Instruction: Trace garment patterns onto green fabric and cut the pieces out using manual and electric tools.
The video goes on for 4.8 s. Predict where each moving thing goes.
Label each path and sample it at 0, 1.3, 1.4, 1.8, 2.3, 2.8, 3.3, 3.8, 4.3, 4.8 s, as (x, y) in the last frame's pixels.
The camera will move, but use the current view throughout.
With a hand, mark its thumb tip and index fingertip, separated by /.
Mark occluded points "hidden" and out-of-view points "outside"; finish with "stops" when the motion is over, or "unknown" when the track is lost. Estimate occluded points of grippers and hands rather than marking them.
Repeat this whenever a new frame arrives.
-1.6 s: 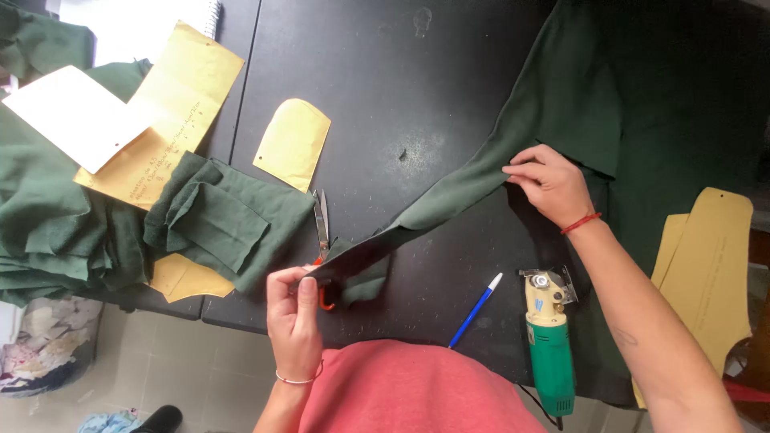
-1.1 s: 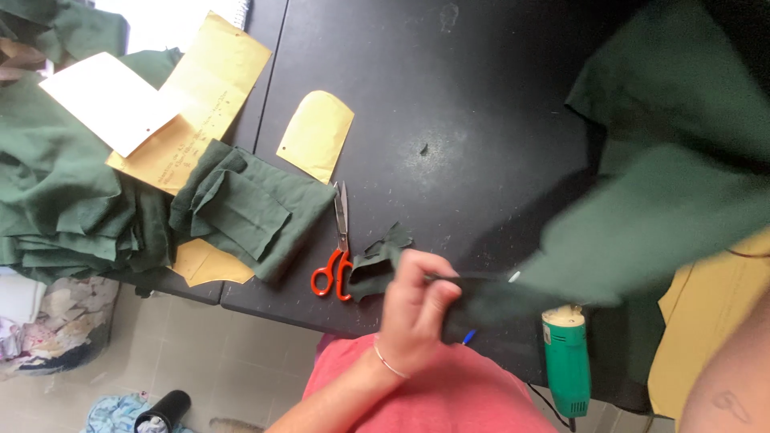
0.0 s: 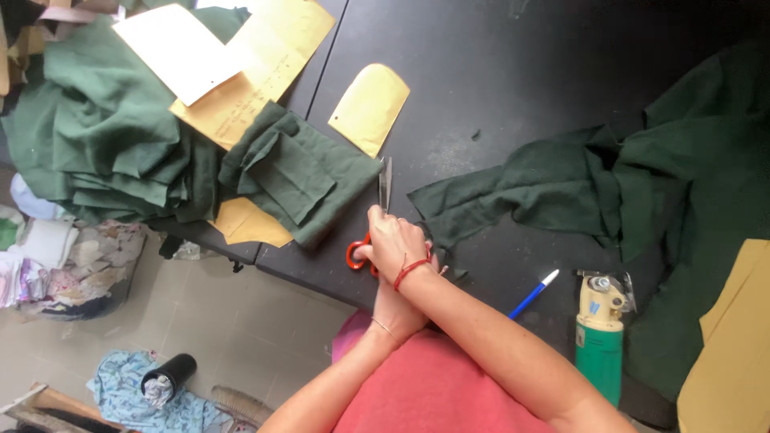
large dark green fabric: (638, 180) (638, 180) (638, 180) (638, 180) (638, 180) (676, 171) (655, 169) (665, 175) (645, 180) (648, 177)
orange-handled scissors: (380, 210) (442, 301) (448, 295) (445, 300) (411, 288) (425, 280) stops
ragged green fabric scrap: (445, 260) (400, 288) (396, 284) (268, 348) hidden hidden hidden hidden hidden hidden
left hand: (427, 277)/(415, 261) (405, 303)/(391, 317) (400, 304)/(380, 318) (200, 304)/(194, 321) (162, 267)/(145, 257) (429, 238)/(411, 210) (391, 202)/(371, 192) (450, 190)/(459, 173) (518, 235)/(527, 230) (503, 229)/(501, 182)
right hand: (358, 256)/(376, 225) (457, 330)/(436, 323) (456, 323)/(450, 326) (441, 341)/(446, 321) (438, 316)/(423, 289) (597, 229)/(632, 203) (689, 206)/(706, 204) (565, 193)/(566, 184) (557, 178)/(563, 160) (562, 172)/(572, 156)

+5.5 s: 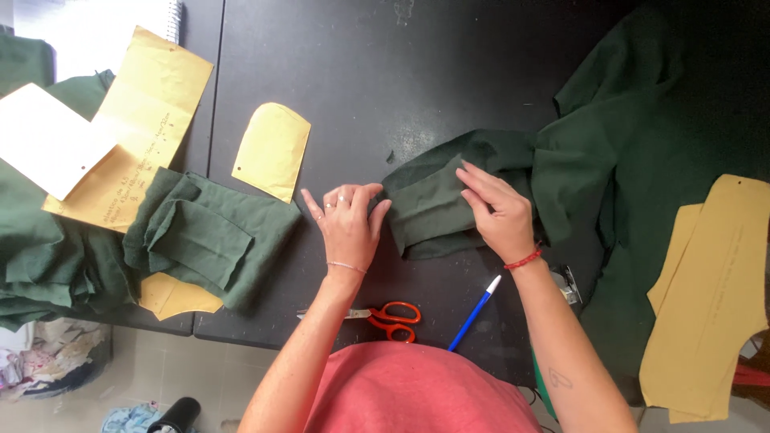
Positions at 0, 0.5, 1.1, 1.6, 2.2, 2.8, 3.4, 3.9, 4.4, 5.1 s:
blue pen with white cap: (475, 313) (475, 313) (473, 317) (498, 294) (467, 284) (458, 297) (453, 297) (420, 301) (465, 252) (481, 171)
small curved yellow paper pattern: (190, 297) (190, 297) (190, 297) (190, 297) (196, 295) (189, 297) (201, 317) (211, 335) (413, 279) (427, 204)
left hand: (388, 203)/(379, 190) (427, 204)/(431, 202) (485, 255)/(498, 212) (233, 163)/(229, 155) (189, 304)/(169, 291) (197, 324)/(162, 305) (247, 342)/(200, 328) (206, 360)/(216, 351) (399, 279)/(389, 249) (394, 223)/(380, 214)
right hand: (464, 189)/(456, 171) (463, 192)/(471, 156) (458, 307)/(489, 336) (488, 281)/(490, 297) (449, 291)/(450, 286) (440, 305)/(439, 301) (434, 305)/(432, 302) (405, 313)/(403, 304) (433, 262)/(437, 238) (458, 179)/(463, 169)

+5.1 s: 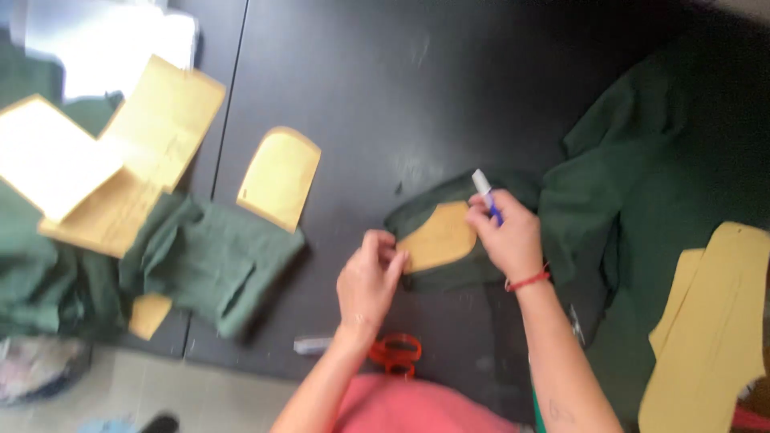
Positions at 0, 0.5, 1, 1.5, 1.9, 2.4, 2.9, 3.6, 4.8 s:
large dark green fabric: (584, 192) (584, 192) (591, 193) (582, 199) (579, 203) (585, 200) (592, 207) (581, 205) (575, 198)
blue pen with white cap: (492, 207) (494, 207) (524, 276) (517, 238) (482, 271) (445, 286) (503, 235) (498, 249) (496, 232)
small curved yellow paper pattern: (438, 237) (444, 233) (433, 243) (433, 243) (433, 243) (433, 243) (433, 244) (333, 207) (333, 207)
left hand: (405, 256)/(391, 246) (410, 239)/(393, 236) (406, 240)/(397, 225) (385, 229)/(382, 229) (394, 234)/(388, 231) (400, 237)/(397, 221) (421, 232)/(396, 227) (410, 278)/(403, 272) (384, 227)/(372, 222)
right hand: (470, 214)/(475, 204) (476, 203)/(488, 213) (506, 266)/(508, 250) (487, 233)/(500, 236) (459, 261)/(464, 270) (413, 283)/(413, 284) (475, 236)/(487, 231) (475, 249)/(480, 244) (483, 232)/(475, 232)

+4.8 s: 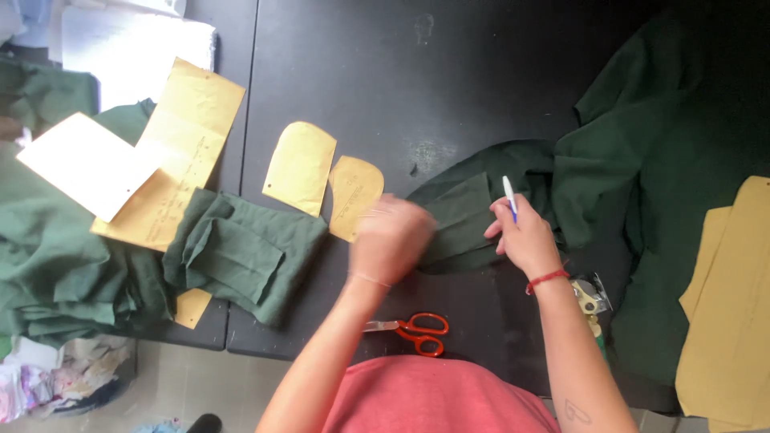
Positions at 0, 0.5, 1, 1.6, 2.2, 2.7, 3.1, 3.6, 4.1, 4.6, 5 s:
blue pen with white cap: (513, 208) (510, 228) (500, 212) (524, 210) (506, 186) (522, 218) (495, 277) (499, 251) (513, 224) (451, 206) (442, 191)
small curved yellow paper pattern: (354, 195) (426, 216) (450, 221) stops
left hand: (404, 211)/(392, 207) (418, 246)/(397, 217) (429, 232)/(417, 222) (474, 253)/(473, 217) (480, 248)/(471, 218) (471, 228)/(480, 212) (468, 229)/(479, 213) (425, 244)/(465, 224) (447, 238)/(472, 226) (466, 260)/(467, 247) (460, 256)/(467, 241)
right hand: (500, 209)/(492, 210) (475, 227)/(481, 200) (473, 217)/(483, 208) (502, 199)/(507, 196) (478, 188)/(480, 183) (500, 207)/(496, 198) (490, 258)/(487, 250) (460, 257)/(459, 252) (480, 239)/(477, 235) (423, 236)/(420, 230) (415, 217)/(408, 212)

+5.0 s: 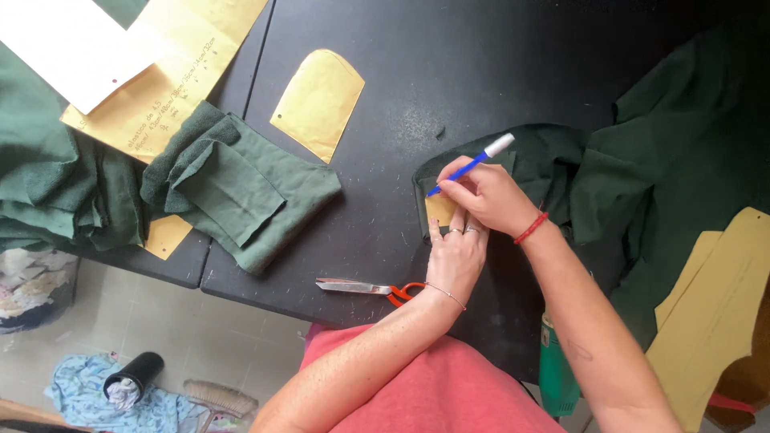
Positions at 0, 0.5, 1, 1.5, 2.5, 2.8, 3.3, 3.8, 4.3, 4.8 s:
blue pen with white cap: (470, 165) (515, 177) (524, 260) (508, 293) stops
small curved yellow paper pattern: (448, 207) (448, 207) (470, 195) (335, 116) stops
green electric rotary cutter: (555, 361) (555, 361) (555, 361) (571, 331) (357, 284) (369, 273) (403, 266) (452, 268) (513, 282) (555, 262)
left hand: (473, 234)/(483, 221) (477, 237)/(488, 211) (459, 237)/(444, 193) (359, 173)/(384, 152) (391, 210)/(422, 217) (392, 208)/(419, 215) (396, 208)/(420, 213) (398, 208)/(422, 215) (402, 208)/(426, 219) (444, 228)/(447, 234)
right hand: (444, 185)/(437, 178) (482, 183)/(477, 177) (508, 280)/(525, 296) (543, 343)/(589, 327) (346, 264)/(372, 277) (372, 251)/(387, 261) (410, 243)/(426, 250) (455, 238)/(471, 255) (488, 270)/(514, 265) (524, 263)/(547, 243)

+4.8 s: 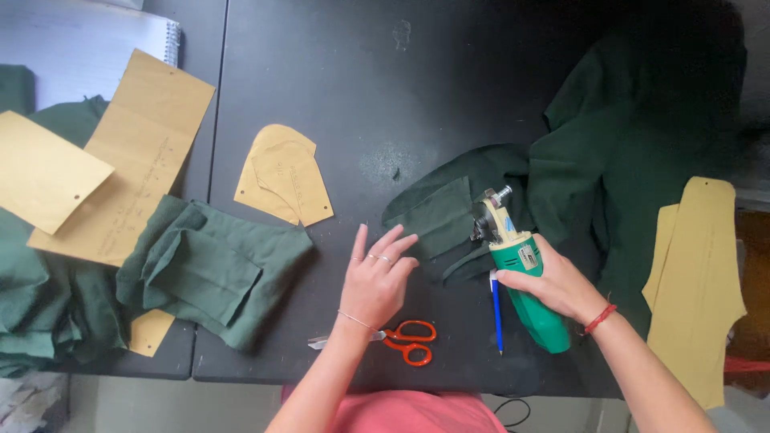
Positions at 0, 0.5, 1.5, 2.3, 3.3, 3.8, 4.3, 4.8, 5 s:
green electric rotary cutter: (521, 271) (521, 240) (505, 190) (478, 189) (462, 197) (443, 210) (413, 217) (503, 277) (558, 309)
left hand: (410, 262)/(415, 267) (466, 266)/(465, 237) (439, 264)/(452, 248) (440, 263)/(443, 261) (434, 273)/(440, 267) (436, 271)/(441, 263) (437, 267)/(438, 266) (361, 327)/(379, 334) (383, 287)/(354, 262)
right hand: (493, 279)/(513, 253) (493, 249)/(513, 226) (537, 221)/(513, 182) (510, 216)/(486, 179) (500, 210)/(471, 184) (480, 229)/(454, 198) (449, 243)/(425, 201) (495, 314)/(514, 265) (536, 333)/(580, 307)

